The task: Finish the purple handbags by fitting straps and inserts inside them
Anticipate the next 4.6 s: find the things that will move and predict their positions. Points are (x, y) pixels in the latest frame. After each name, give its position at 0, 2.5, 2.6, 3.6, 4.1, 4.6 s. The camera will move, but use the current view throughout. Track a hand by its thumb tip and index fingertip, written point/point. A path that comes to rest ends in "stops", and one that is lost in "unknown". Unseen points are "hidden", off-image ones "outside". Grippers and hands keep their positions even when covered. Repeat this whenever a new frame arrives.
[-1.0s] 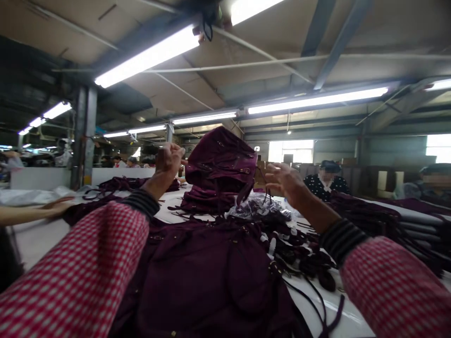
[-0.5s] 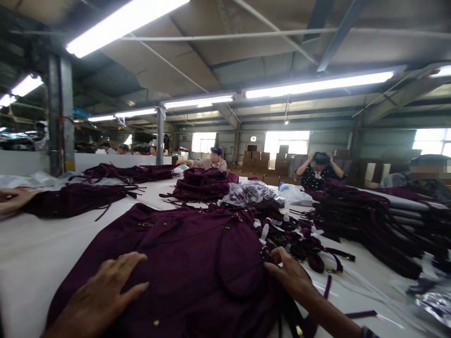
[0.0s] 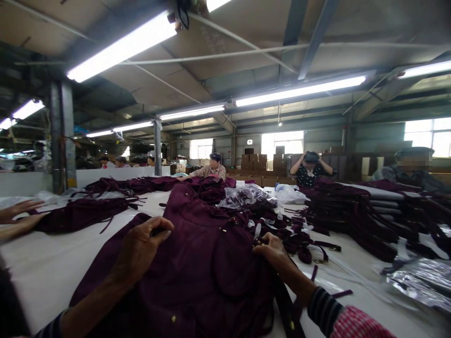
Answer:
purple handbag with gold buckles and beige lining: (204, 263) (282, 312) (283, 309) (293, 284) (286, 282) (273, 276)
right hand: (258, 248)/(262, 246) (365, 321)/(372, 334) (367, 333)/outside outside unknown

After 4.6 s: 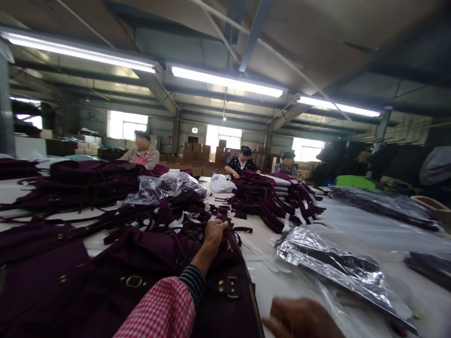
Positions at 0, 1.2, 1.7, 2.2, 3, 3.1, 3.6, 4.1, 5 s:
purple handbag with gold buckles and beige lining: (180, 286) (167, 327) (189, 321) outside (177, 333) outside (165, 334) (191, 292) (182, 330)
left hand: (229, 221)/(227, 226) (218, 220)/(214, 223) (251, 275)/(263, 280) outside outside outside outside (247, 328)/outside (241, 320)/(232, 325)

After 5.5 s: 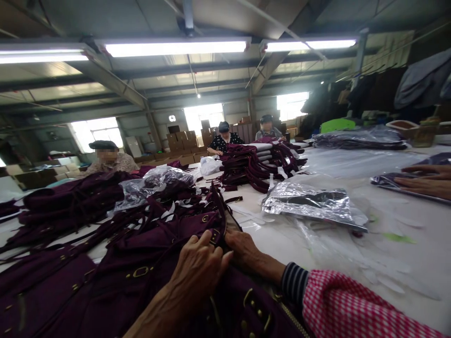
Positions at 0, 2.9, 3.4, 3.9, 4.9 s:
small light green insert card: (400, 238) (411, 238) (256, 247) hidden hidden
right hand: (223, 248)/(219, 241) (410, 232)/(406, 238) (258, 241)/(263, 245) (218, 249)/(218, 250) (221, 256)/(219, 255)

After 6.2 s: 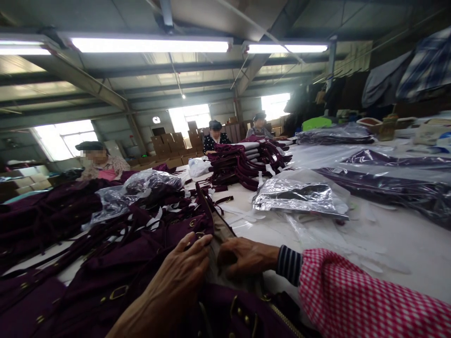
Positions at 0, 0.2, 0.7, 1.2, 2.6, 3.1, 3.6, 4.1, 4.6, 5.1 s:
purple handbag with gold buckles and beige lining: (176, 286) (173, 291) (174, 287) (169, 276) (217, 247) (205, 257) (196, 265) (181, 284) (188, 295) (181, 296)
left hand: (211, 269)/(215, 264) (209, 260)/(198, 265) (194, 254)/(202, 253) (188, 255)/(195, 260) unknown

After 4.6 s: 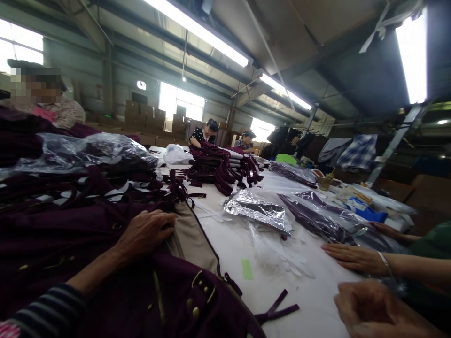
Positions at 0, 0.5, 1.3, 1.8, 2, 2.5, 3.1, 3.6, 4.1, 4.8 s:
purple handbag with gold buckles and beige lining: (137, 277) (130, 277) (132, 262) (139, 259) (134, 262) (134, 272) (125, 274) (126, 277) (125, 249) (126, 237)
left hand: (171, 227)/(171, 229) (170, 227)/(171, 230) (169, 228)/(166, 233) (172, 227)/(164, 231) (171, 225)/(166, 229) (168, 224)/(166, 229) (169, 225)/(168, 228) (165, 222)/(165, 228) (162, 233)/(165, 232) (175, 244)/(174, 245)
right hand: (344, 322)/(352, 328) (238, 258)/(240, 260) (229, 220)/(228, 224) (222, 258)/(221, 254) (223, 252)/(220, 253) (231, 242)/(232, 239) (201, 231)/(208, 239) (188, 242)/(196, 247) (205, 193)/(203, 197) (185, 195)/(189, 194)

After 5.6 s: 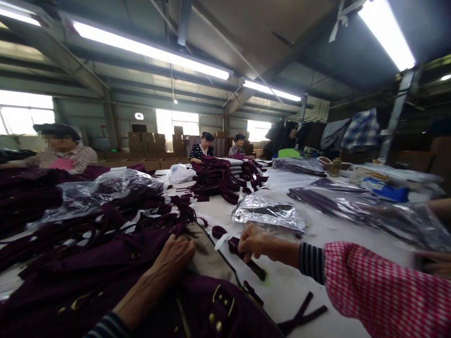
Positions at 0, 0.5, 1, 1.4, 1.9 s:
bundled purple strap with white tie: (235, 247) (225, 246) (225, 246) (224, 228) (214, 236)
left hand: (184, 252)/(194, 245) (183, 252)/(189, 246) (184, 255)/(185, 252) (186, 252)/(187, 255) (187, 253)/(189, 254)
right hand: (239, 249)/(241, 253) (252, 255)/(250, 258) (248, 276)/(245, 280) (233, 244)/(234, 247) (222, 261)/(220, 267)

